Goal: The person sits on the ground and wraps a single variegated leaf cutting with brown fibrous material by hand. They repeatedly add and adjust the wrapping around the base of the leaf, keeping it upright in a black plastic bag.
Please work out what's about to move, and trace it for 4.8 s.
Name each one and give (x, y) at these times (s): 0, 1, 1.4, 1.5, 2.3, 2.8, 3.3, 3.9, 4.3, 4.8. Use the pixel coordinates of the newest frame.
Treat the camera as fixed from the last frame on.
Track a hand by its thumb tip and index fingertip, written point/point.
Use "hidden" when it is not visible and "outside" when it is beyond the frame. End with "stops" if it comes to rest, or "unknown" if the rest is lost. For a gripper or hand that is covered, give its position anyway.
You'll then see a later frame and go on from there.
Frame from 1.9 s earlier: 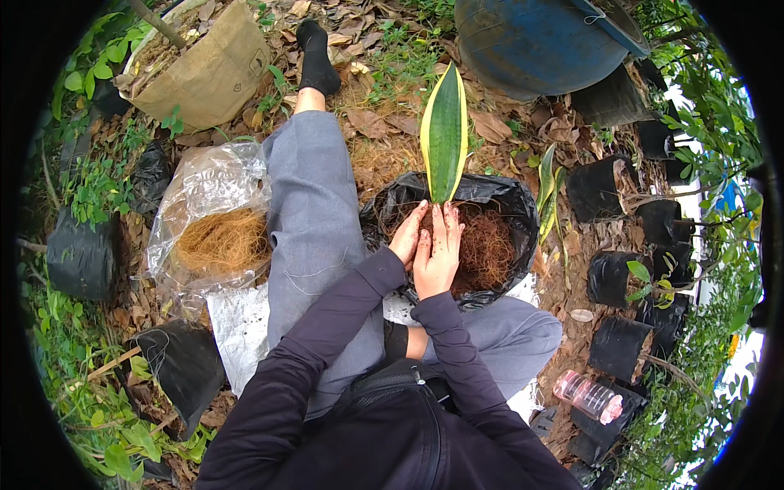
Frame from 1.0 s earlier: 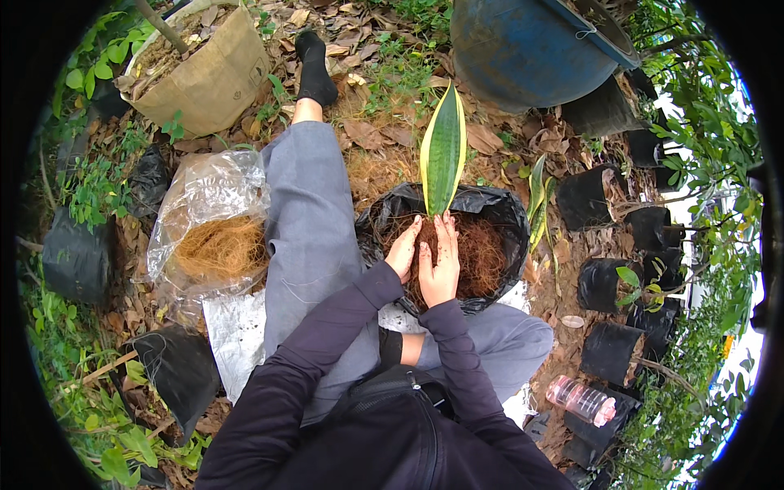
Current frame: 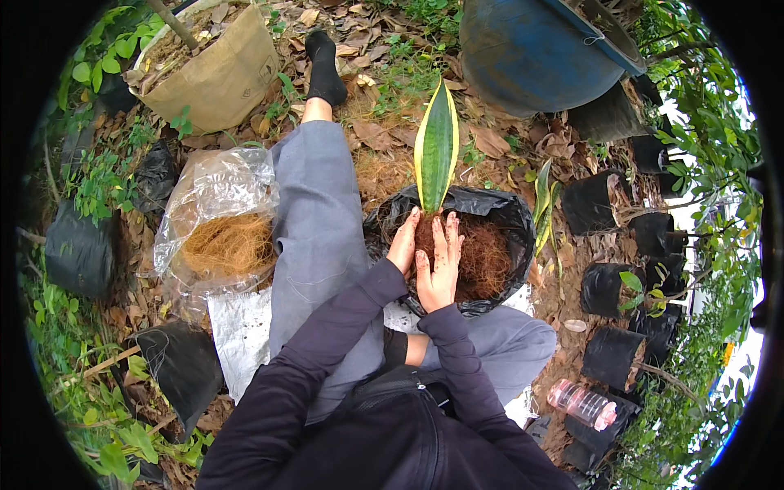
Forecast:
variegated snake plant cutting with fibre root ball: (431, 191) (429, 192) (430, 193) (438, 200) (469, 211) (486, 207) (443, 209) (495, 210) (459, 209) (433, 186)
left hand: (415, 210)/(439, 210) (420, 213)/(443, 212) (417, 217)/(441, 219) (420, 222)/(443, 226) (452, 234)/(448, 218) (461, 257)/(458, 227) (417, 234)/(436, 224) (460, 245)/(453, 211) (430, 239)/(439, 225) (408, 206)/(434, 207)
right hand: (420, 251)/(436, 219) (430, 244)/(437, 218) (427, 252)/(436, 226) (426, 256)/(435, 231) (479, 251)/(467, 226) (482, 252)/(489, 227) (431, 263)/(445, 236) (477, 255)/(488, 231) (454, 281)/(470, 243) (482, 284)/(485, 267)

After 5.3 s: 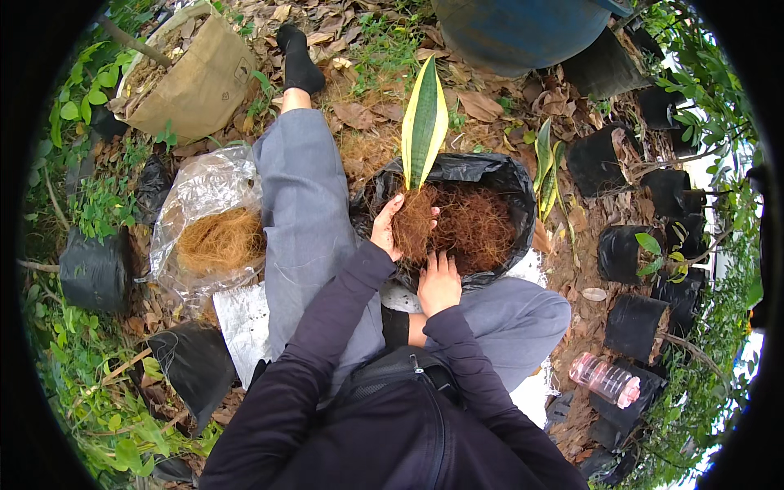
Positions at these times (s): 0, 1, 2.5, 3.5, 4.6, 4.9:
variegated snake plant cutting with fibre root ball: (416, 171) (433, 179) (453, 181) (443, 186) (427, 183) (435, 185)
left hand: (396, 194)/(421, 193) (406, 198)/(427, 192) (430, 222)/(434, 202) (411, 208)/(432, 206) (404, 204)/(424, 200) (401, 204)/(423, 201)
right hand: (424, 272)/(435, 250) (476, 249)/(484, 236) (443, 218)/(441, 195) (456, 222)/(453, 206) (417, 245)/(419, 219) (411, 233)/(411, 214)

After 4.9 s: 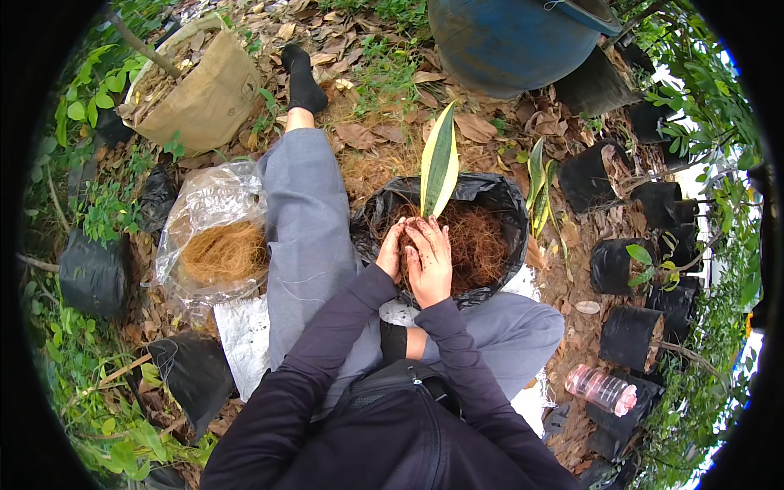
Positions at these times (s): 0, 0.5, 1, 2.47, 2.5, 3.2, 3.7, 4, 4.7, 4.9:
variegated snake plant cutting with fibre root ball: (432, 203) (435, 200) (411, 188) (417, 202) (417, 199) (420, 195) (417, 193) (425, 196) (363, 169) (337, 169)
left hand: (399, 222)/(420, 219) (408, 222)/(426, 217) (390, 207)/(415, 206) (404, 216)/(416, 214) (403, 215)/(416, 212) (396, 210)/(419, 212) (402, 212)/(421, 209) (402, 209)/(426, 210) (331, 188)/(372, 184) (303, 193)/(348, 181)
right hand: (410, 249)/(409, 231) (415, 245)/(423, 217) (453, 277)/(460, 264) (421, 263)/(417, 239) (424, 262)/(422, 237) (409, 253)/(406, 235) (420, 261)/(424, 238) (415, 253)/(413, 229) (411, 267)/(416, 263) (449, 257)/(450, 258)

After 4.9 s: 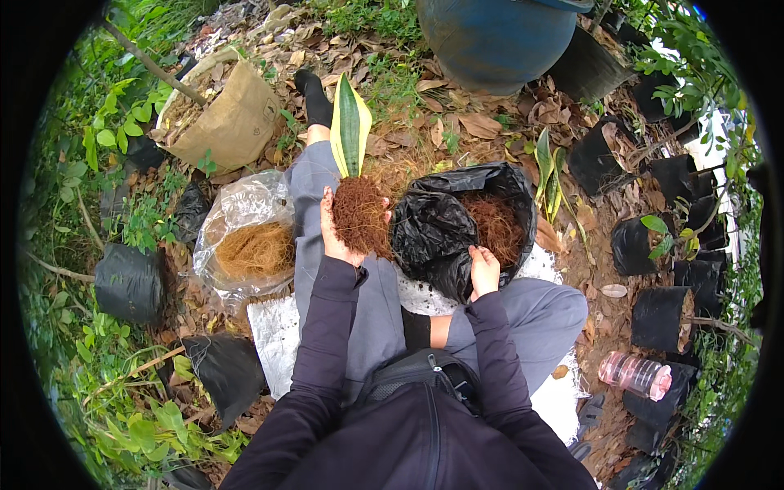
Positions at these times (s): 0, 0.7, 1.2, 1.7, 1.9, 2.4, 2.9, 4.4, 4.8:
variegated snake plant cutting with fibre root ball: (352, 169) (319, 210) (301, 211) (292, 219) (289, 220) (304, 221) (384, 195) (433, 186) (421, 181)
left hand: (323, 191)/(363, 179) (290, 242)/(333, 222) (272, 244)/(314, 221) (265, 254)/(306, 229) (263, 255)/(303, 231) (280, 254)/(322, 233) (370, 220)/(395, 211) (412, 204)/(442, 199) (401, 200)/(432, 192)
right hand: (467, 247)/(468, 248) (411, 224)/(412, 221) (423, 235)/(442, 224) (387, 238)/(402, 233) (389, 245)/(393, 233) (446, 193)/(441, 166) (471, 173)/(466, 153) (440, 272)/(443, 270) (434, 283)/(440, 268)

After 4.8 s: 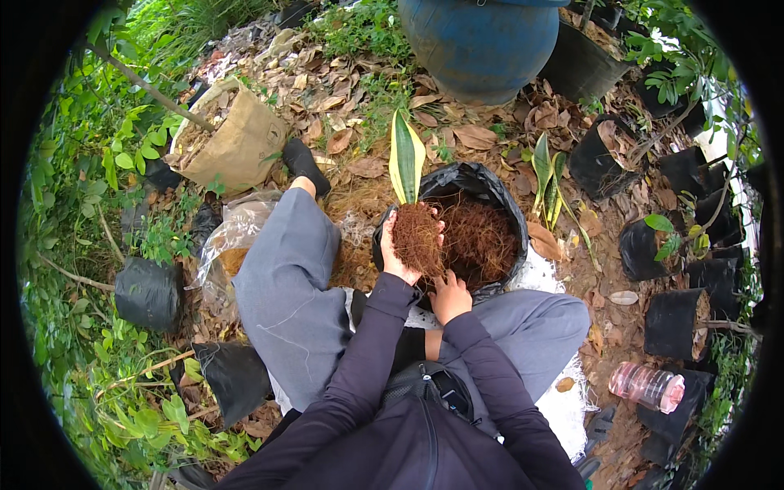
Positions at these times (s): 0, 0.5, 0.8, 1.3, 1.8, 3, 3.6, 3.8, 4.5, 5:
variegated snake plant cutting with fibre root ball: (408, 196) (422, 202) (428, 199) (438, 204) (439, 207) (447, 207) (436, 204) (441, 201) (432, 200) (434, 198)
black plastic bag of brown fibre: (458, 230) (442, 220) stops
left hand: (389, 215)/(420, 206) (401, 218)/(432, 212) (409, 221)/(429, 213) (417, 229)/(438, 220) (423, 236)/(439, 230) (429, 231)/(441, 224) (425, 223)/(443, 218) (423, 226)/(440, 219) (421, 219)/(450, 213) (427, 223)/(443, 214)
right hand: (433, 296)/(439, 280) (469, 267)/(468, 253) (455, 246)/(453, 220) (460, 245)/(454, 219) (443, 251)/(447, 226) (444, 243)/(443, 226) (439, 243)/(436, 220) (441, 238)/(438, 216) (478, 258)/(473, 230) (442, 249)/(456, 216)

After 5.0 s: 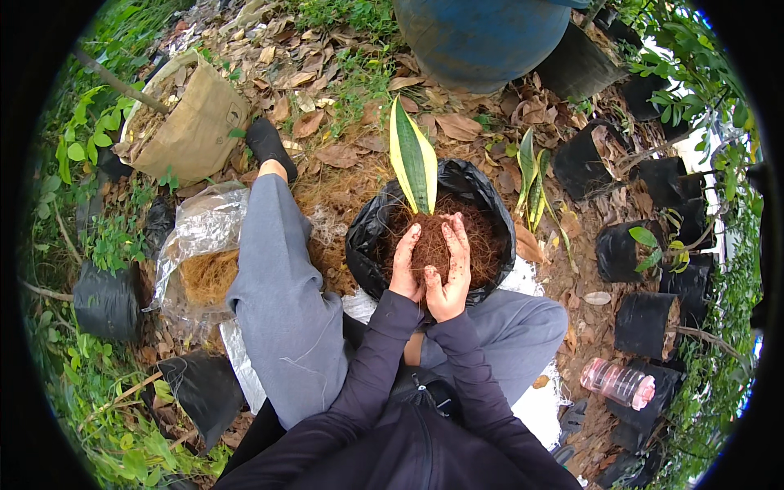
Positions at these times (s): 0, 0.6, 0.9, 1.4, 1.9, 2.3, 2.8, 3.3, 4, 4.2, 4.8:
variegated snake plant cutting with fibre root ball: (423, 202) (439, 196) (464, 192) (457, 199) (442, 207) (415, 202) (402, 201) (422, 202) (414, 203) (418, 203) (406, 202)
left hand: (412, 229)/(429, 217) (446, 234)/(437, 210) (471, 246)/(469, 214) (468, 239)/(441, 199) (431, 236)/(438, 218) (414, 228)/(421, 217) (390, 220)/(411, 212) (409, 221)/(431, 216) (409, 219)/(422, 216) (412, 220)/(423, 216) (404, 221)/(418, 211)
right hand: (433, 263)/(448, 225) (454, 241)/(452, 221) (491, 239)/(480, 212) (482, 244)/(474, 218) (463, 247)/(457, 224) (434, 249)/(432, 219) (413, 298)/(414, 281) (446, 281)/(449, 269) (447, 268)/(443, 239) (424, 277)/(417, 256) (429, 253)/(425, 218)

